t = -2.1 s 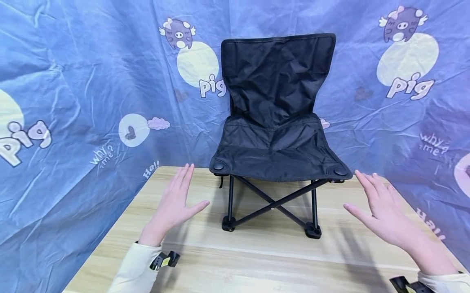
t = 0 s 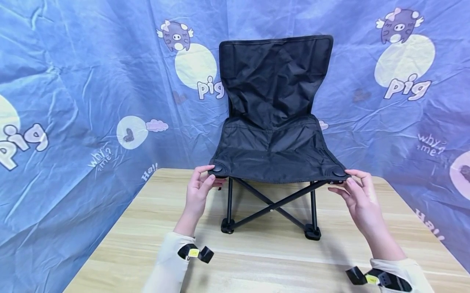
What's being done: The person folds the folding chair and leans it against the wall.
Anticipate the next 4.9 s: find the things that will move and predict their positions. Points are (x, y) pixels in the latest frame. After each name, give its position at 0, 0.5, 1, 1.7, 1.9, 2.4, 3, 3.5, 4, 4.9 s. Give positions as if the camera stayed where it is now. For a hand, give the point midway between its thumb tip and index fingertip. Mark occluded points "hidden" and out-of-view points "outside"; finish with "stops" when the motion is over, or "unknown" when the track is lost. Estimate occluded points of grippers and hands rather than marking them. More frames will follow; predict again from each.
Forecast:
left hand: (217, 173) (219, 172) (219, 171) (221, 168) (221, 168) (222, 165) (224, 163) (226, 160) (228, 159) (231, 155)
right hand: (355, 177) (355, 177) (356, 177) (354, 172) (354, 172) (352, 169) (351, 165) (350, 162) (349, 159) (347, 156)

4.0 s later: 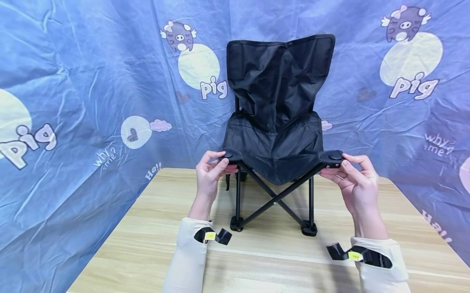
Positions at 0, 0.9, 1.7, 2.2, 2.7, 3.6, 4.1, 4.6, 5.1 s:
left hand: (230, 158) (233, 155) (234, 153) (236, 151) (239, 150) (241, 147) (242, 145) (244, 144) (247, 142)
right hand: (352, 159) (350, 156) (346, 153) (345, 151) (345, 149) (342, 147) (340, 146) (337, 145) (336, 143)

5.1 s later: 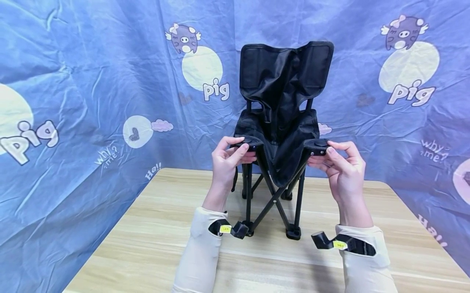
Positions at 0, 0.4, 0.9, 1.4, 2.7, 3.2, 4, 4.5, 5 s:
left hand: (251, 144) (254, 143) (260, 141) (267, 139) (274, 139) (272, 140) (257, 143) (245, 150) (234, 157)
right hand: (337, 146) (335, 145) (332, 143) (329, 143) (323, 142) (323, 143) (337, 146) (335, 155) (329, 164)

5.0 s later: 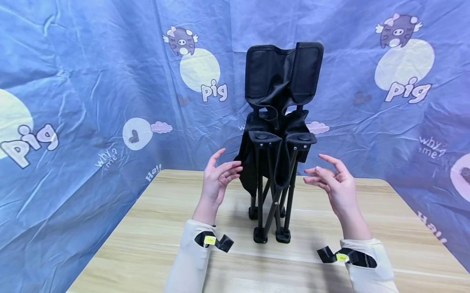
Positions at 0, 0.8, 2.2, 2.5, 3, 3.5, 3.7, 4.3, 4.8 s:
left hand: (232, 157) (231, 177) (257, 223) (260, 228) (261, 234) (262, 236) (263, 235) stops
right hand: (325, 162) (319, 179) (297, 222) (297, 227) (292, 234) stops

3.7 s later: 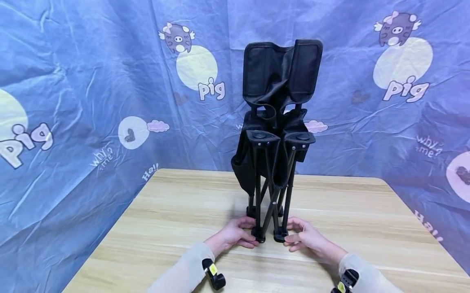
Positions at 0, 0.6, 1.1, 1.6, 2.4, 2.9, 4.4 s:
black folding chair: (276, 136) (276, 136) (276, 134) (275, 133) (274, 130) (275, 128) (273, 123)
left hand: (260, 234) (261, 234) (262, 231) (262, 227) (262, 221) (262, 217) (262, 206)
right hand: (290, 236) (290, 237) (289, 234) (289, 230) (287, 223) (287, 220) (286, 209)

